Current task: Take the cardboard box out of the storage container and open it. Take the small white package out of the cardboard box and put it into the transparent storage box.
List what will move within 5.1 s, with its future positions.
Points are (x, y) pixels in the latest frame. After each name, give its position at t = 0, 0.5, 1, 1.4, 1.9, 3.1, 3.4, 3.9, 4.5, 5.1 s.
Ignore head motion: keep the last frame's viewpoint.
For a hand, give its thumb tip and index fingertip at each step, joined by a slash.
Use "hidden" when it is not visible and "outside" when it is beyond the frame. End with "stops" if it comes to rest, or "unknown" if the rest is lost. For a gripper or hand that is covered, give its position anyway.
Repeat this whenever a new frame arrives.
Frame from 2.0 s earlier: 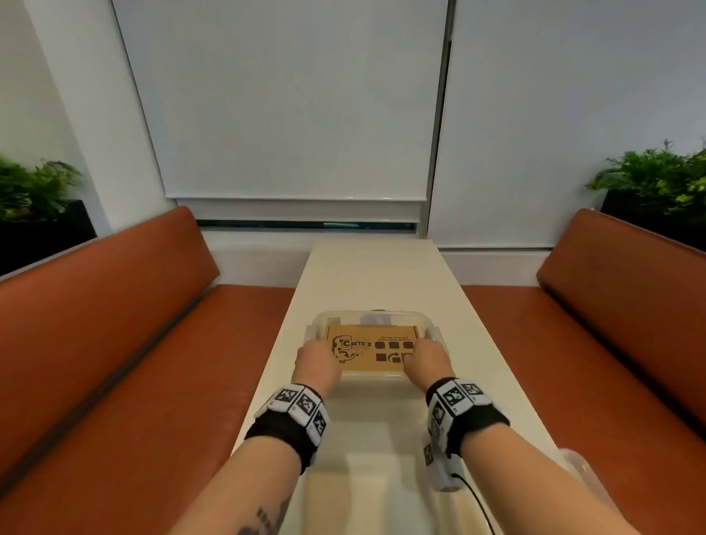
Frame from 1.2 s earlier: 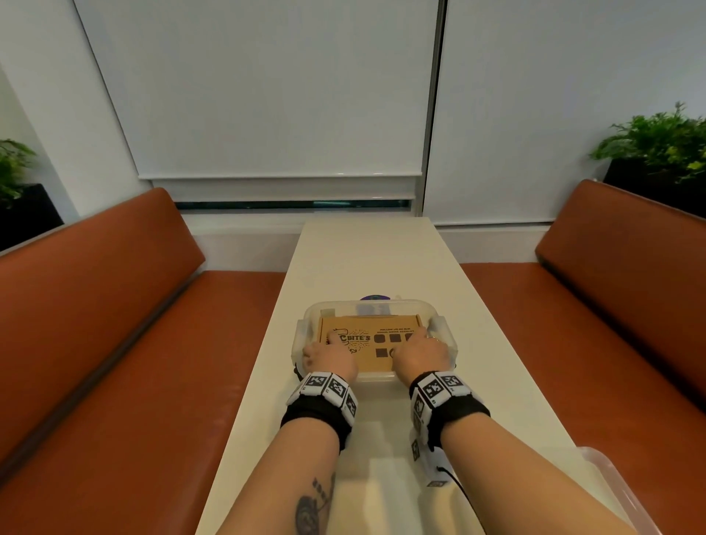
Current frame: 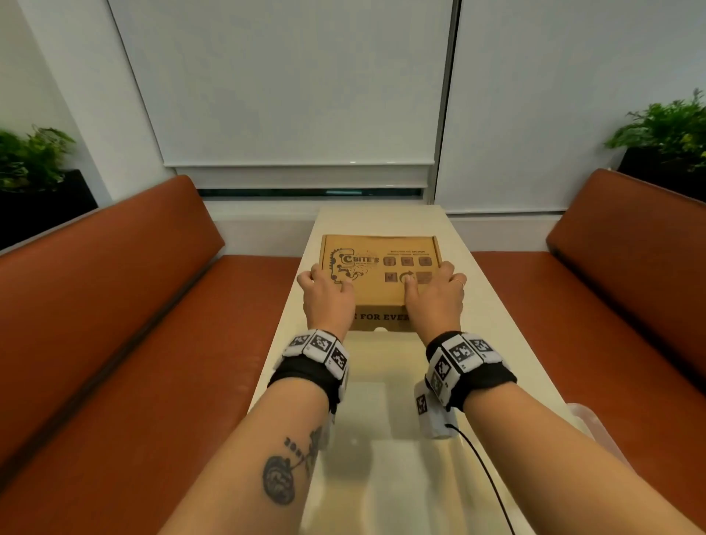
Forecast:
brown cardboard box: (381, 280) (346, 359) (345, 440) (342, 463) (344, 463) (339, 460) (340, 468) (354, 479) stops
left hand: (344, 277)/(319, 266) (300, 352)/(277, 339) (302, 437)/(278, 421) (294, 464)/(278, 444) (269, 450)/(272, 451) (279, 453)/(288, 446) (280, 478)/(285, 433) (296, 413)/(289, 410) (286, 394)/(276, 395) (282, 406)/(278, 411)
right hand: (410, 274)/(439, 266) (379, 355)/(413, 339) (374, 435)/(410, 415) (371, 462)/(400, 437) (330, 499)/(343, 442) (350, 431)/(349, 401) (366, 372)/(353, 359) (422, 368)/(440, 334) (438, 410)/(433, 399) (434, 408)/(448, 400)

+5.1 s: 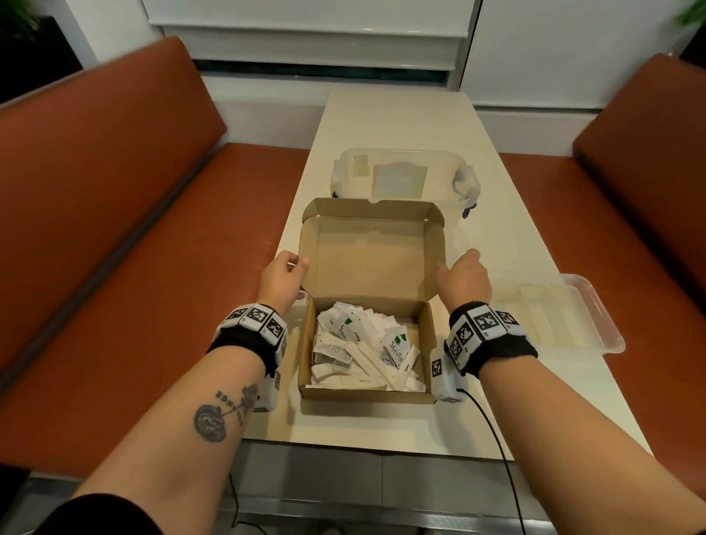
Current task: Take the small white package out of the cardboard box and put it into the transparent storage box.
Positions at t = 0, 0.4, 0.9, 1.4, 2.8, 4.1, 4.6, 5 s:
bunch of white packets: hidden hidden hidden hidden (362, 272) (357, 281) (350, 280) (344, 275)
left hand: (305, 258)/(301, 264) (306, 269)/(304, 273) (304, 271)/(304, 278) (308, 266)/(303, 268) (371, 269)/(362, 259) (364, 289)/(358, 275) (350, 283)/(344, 270) (345, 282)/(336, 265)
right hand: (446, 265)/(459, 261) (355, 352)/(372, 343) (353, 343)/(378, 309) (365, 327)/(371, 308) (367, 274)/(369, 266) (372, 283)/(390, 280) (370, 276)/(381, 289) (389, 273)/(392, 275)

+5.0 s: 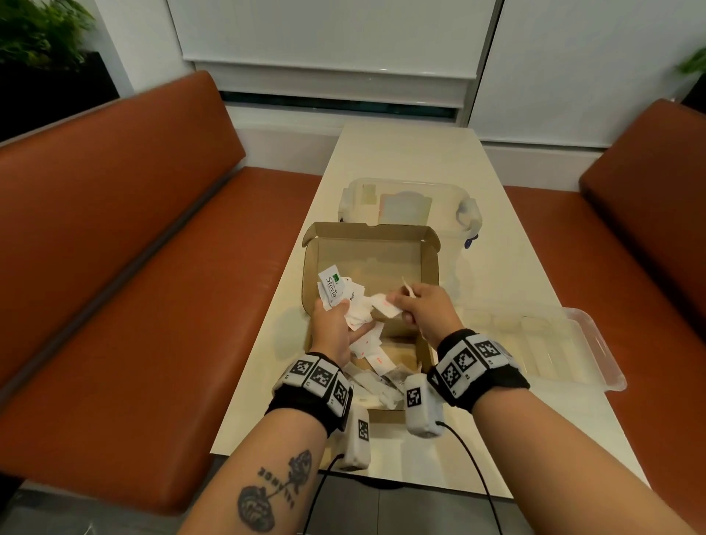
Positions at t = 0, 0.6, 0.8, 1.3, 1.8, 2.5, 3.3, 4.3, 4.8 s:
bunch of white packets: (346, 298) (372, 299) (372, 298) (374, 302) (370, 286) (387, 305) (423, 311) (450, 315) (453, 316)
long white stick packet: (409, 290) (400, 281) (398, 283) (427, 270) (402, 274) (427, 324) (466, 310) (473, 344) (468, 345)
left hand: (347, 305)/(339, 288) (376, 307)/(379, 287) (376, 308)/(379, 289) (366, 304)/(365, 295) (360, 261)/(372, 271) (395, 297)/(389, 290) (434, 305)/(419, 294) (460, 310)/(442, 296) (463, 310)/(445, 296)
right hand: (389, 298)/(393, 301) (372, 286)/(378, 277) (364, 287)/(374, 280) (395, 262)/(399, 263) (369, 277)/(375, 281) (424, 290)/(419, 291) (458, 309)/(449, 289) (481, 348)/(471, 334) (464, 347)/(464, 327)

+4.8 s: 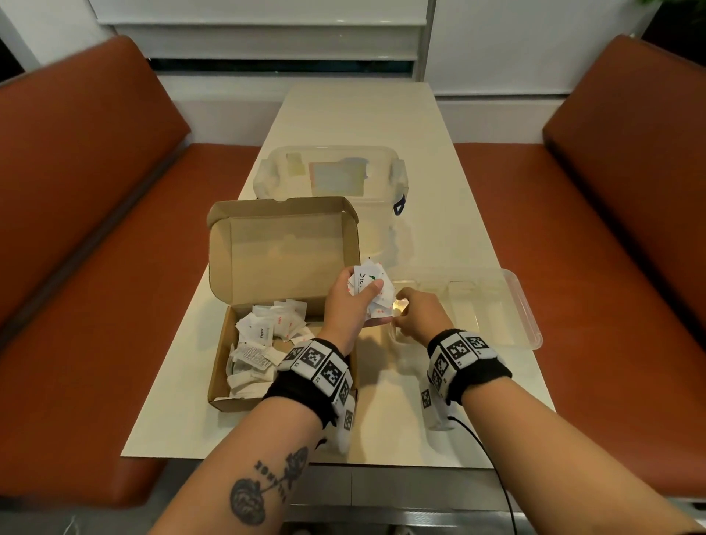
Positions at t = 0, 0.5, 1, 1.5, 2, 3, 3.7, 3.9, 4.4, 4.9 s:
bunch of white packets: (373, 289) (371, 289) (373, 288) (392, 280) (404, 291) (390, 288) (393, 299) (391, 298) (396, 296) (400, 297)
small white packet: hidden hidden hidden (419, 278) (427, 276) (433, 292) (431, 295) stops
white packet with green logo: hidden hidden hidden hidden (393, 279) (380, 279) (382, 290) (380, 288) (384, 286) (388, 287)
left hand: (380, 283)/(367, 269) (377, 283)/(367, 270) (381, 281)/(370, 268) (400, 267)/(395, 259) (404, 281)/(398, 271) (389, 280)/(382, 266) (393, 291)/(384, 279) (391, 289)/(386, 277) (395, 288)/(389, 276) (398, 288)/(391, 276)
right hand: (394, 319)/(397, 298) (398, 326)/(398, 319) (402, 293)/(396, 288) (400, 283)/(404, 270) (434, 273)/(426, 280) (442, 290)/(442, 284) (439, 288)/(436, 291) (438, 287)/(440, 283) (431, 293)/(429, 286) (439, 291)/(438, 289)

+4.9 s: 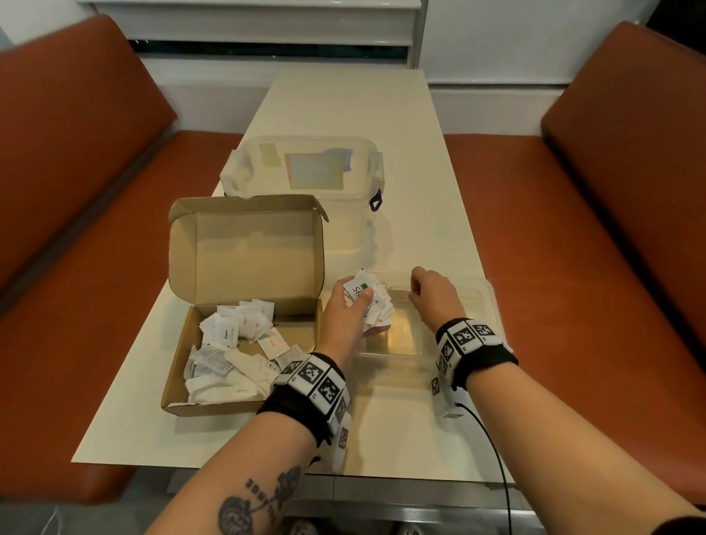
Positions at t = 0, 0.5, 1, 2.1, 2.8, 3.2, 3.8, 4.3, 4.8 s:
bunch of white packets: (371, 299) (372, 292) (381, 301) (386, 295) (386, 296) (388, 296) (390, 302) (384, 293) (386, 294)
white packet with green logo: (359, 288) (360, 278) (374, 280) (464, 309) (459, 307) hidden hidden hidden hidden
small white packet with dark print: hidden hidden hidden (379, 283) (378, 284) (383, 281) (395, 273) (431, 298) (428, 301)
left hand: (369, 290)/(362, 277) (369, 279)/(365, 267) (389, 294)/(384, 281) (388, 294)/(384, 274) (388, 296)/(386, 276) (388, 283)/(389, 273) (394, 293)/(391, 284) (384, 285)/(383, 273) (387, 287)/(386, 276)
right hand: (415, 291)/(415, 289) (374, 280)/(376, 280) (385, 294)/(392, 291) (487, 314)/(472, 301) (471, 311)/(462, 309) (392, 289)/(396, 281) (407, 266)/(407, 270) (447, 294)/(437, 294) (445, 298)/(436, 292)

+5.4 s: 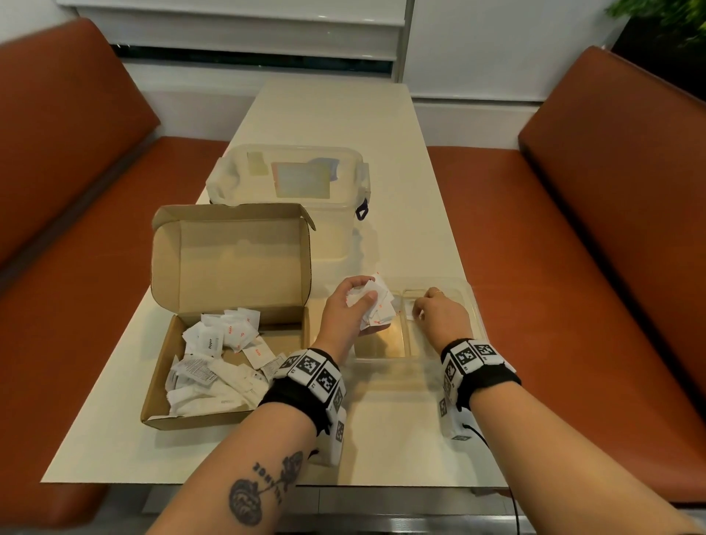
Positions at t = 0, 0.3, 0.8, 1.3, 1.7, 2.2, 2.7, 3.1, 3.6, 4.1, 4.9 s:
left hand: (375, 294)/(374, 283) (375, 295)/(374, 283) (376, 296)/(377, 285) (378, 297)/(377, 285) (378, 298)/(378, 287) (379, 298)/(380, 287) (380, 298)/(381, 286) (381, 298)/(384, 286) (383, 298)/(383, 287) (383, 298)/(383, 286) (361, 288)/(362, 274)
right hand: (425, 311)/(416, 313) (433, 308)/(421, 299) (425, 310)/(420, 312) (414, 318)/(418, 309) (423, 319)/(422, 304) (425, 318)/(419, 315) (426, 298)/(424, 300) stops

